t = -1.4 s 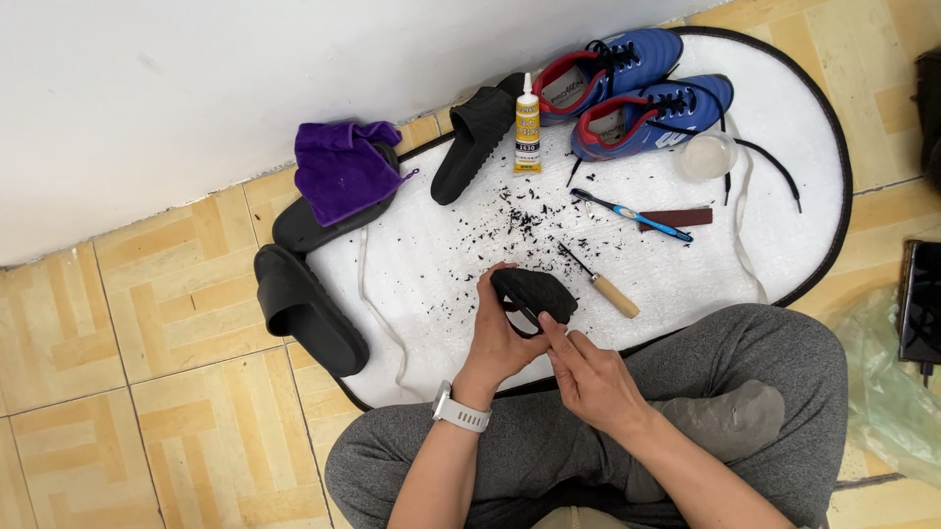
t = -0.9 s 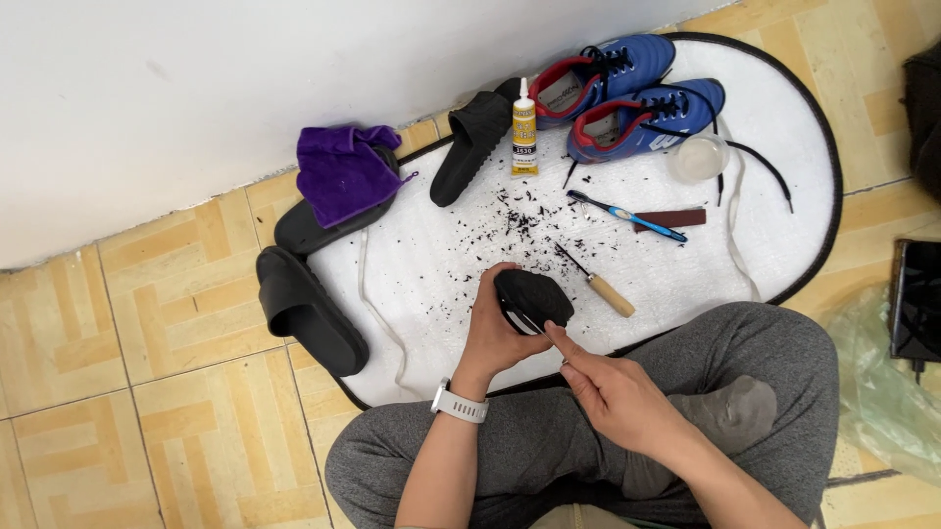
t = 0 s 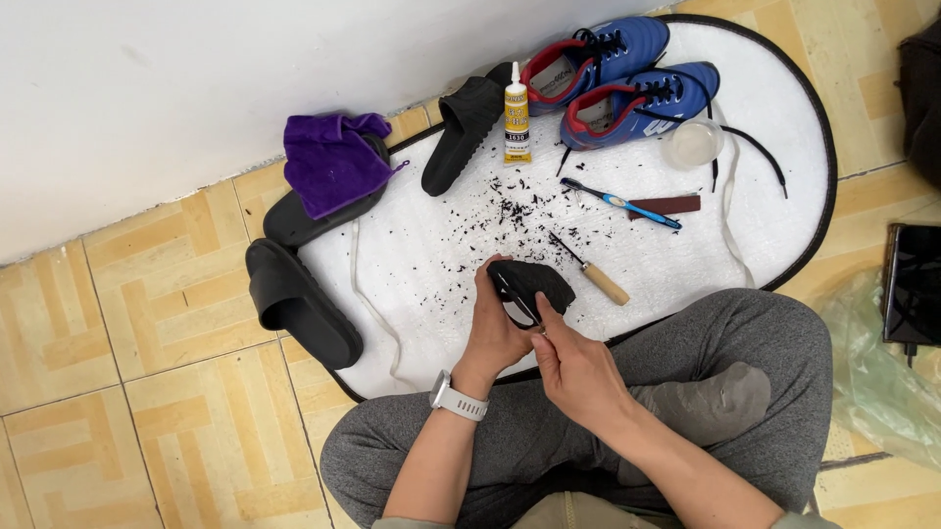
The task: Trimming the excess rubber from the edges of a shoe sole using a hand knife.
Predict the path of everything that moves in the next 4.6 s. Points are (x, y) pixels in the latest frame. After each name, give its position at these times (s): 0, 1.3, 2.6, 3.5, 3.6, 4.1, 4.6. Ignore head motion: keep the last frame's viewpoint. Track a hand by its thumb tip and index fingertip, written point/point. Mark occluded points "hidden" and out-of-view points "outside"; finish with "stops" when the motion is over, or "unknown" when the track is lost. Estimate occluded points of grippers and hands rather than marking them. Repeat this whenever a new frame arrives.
hand knife with wooden handle: (529, 316) (529, 308) (542, 323) (555, 333) stops
left hand: (546, 321)/(499, 256) (550, 323)/(508, 265) (557, 328)/(510, 262) (572, 331)/(524, 271) (574, 332)/(524, 272) (572, 328)/(527, 279) (563, 332)/(526, 266)
right hand: (538, 342)/(539, 301) (528, 321)/(547, 321) (566, 350)/(544, 318) (568, 368)/(556, 314) (571, 368)/(560, 313) (576, 375)/(567, 314) (567, 358)/(555, 310)

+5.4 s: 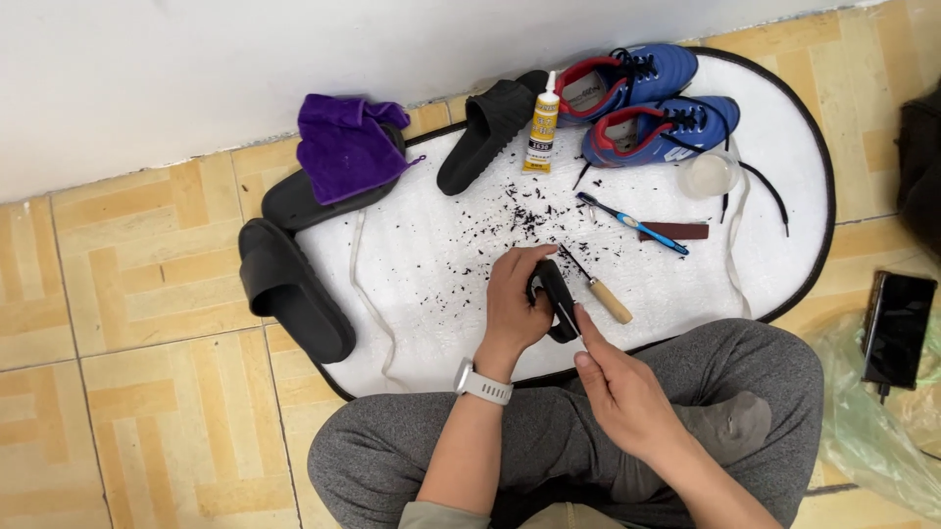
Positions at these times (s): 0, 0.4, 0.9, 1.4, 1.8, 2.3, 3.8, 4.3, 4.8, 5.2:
black rubber slide sandal: (554, 298) (555, 301) (554, 301) (552, 306) (555, 309) (568, 325) (576, 315) (552, 311) (549, 302) (553, 298)
hand knife with wooden handle: (575, 329) (574, 330) (572, 324) (567, 322) (569, 321) (585, 354) (647, 424) (635, 341) (594, 309) (595, 308)
left hand: (537, 293)/(557, 250) (552, 287)/(559, 269) (558, 288)/(553, 268) (534, 287)/(553, 273) (536, 286)/(558, 277) (556, 297)/(569, 288) (579, 303)/(586, 297) (521, 302)/(538, 273) (581, 351)/(544, 260) (573, 325)/(543, 258)
right hand: (581, 361)/(580, 305) (579, 355)/(577, 303) (572, 342)/(572, 314) (571, 332)/(567, 333) (577, 330)/(576, 344) (590, 366)/(585, 345) (611, 375)/(593, 399) (632, 330)/(599, 312) (567, 309)/(563, 292) (556, 308)/(562, 280)

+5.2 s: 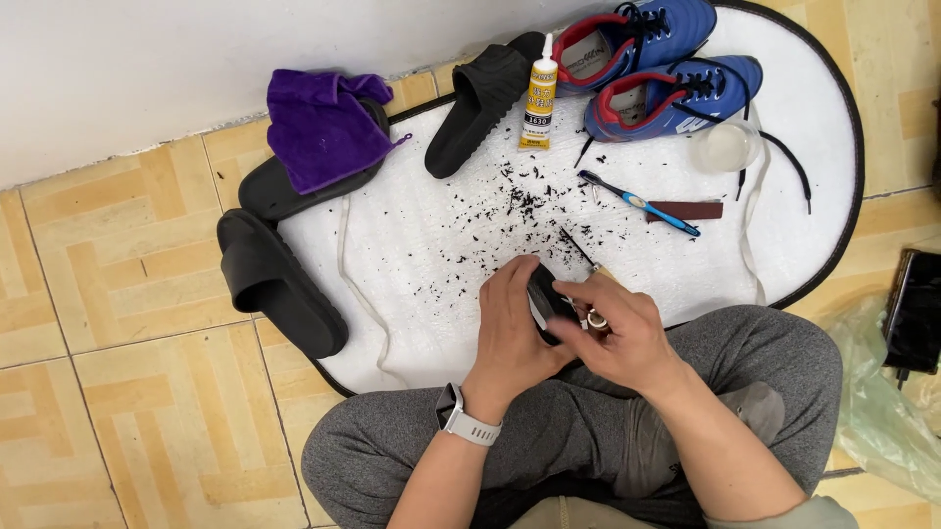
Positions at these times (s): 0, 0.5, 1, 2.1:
black rubber slide sandal: (547, 301) (554, 304) (544, 292) (529, 285)
hand knife with wooden handle: (594, 314) (604, 307) (640, 279) (598, 292)
left hand: (571, 327)/(536, 258) (581, 323)/(538, 262) (584, 320)/(520, 260) (570, 306)/(502, 253)
right hand: (550, 315)/(556, 283) (575, 294)/(575, 296) (612, 258)/(600, 287) (568, 295)/(572, 275)

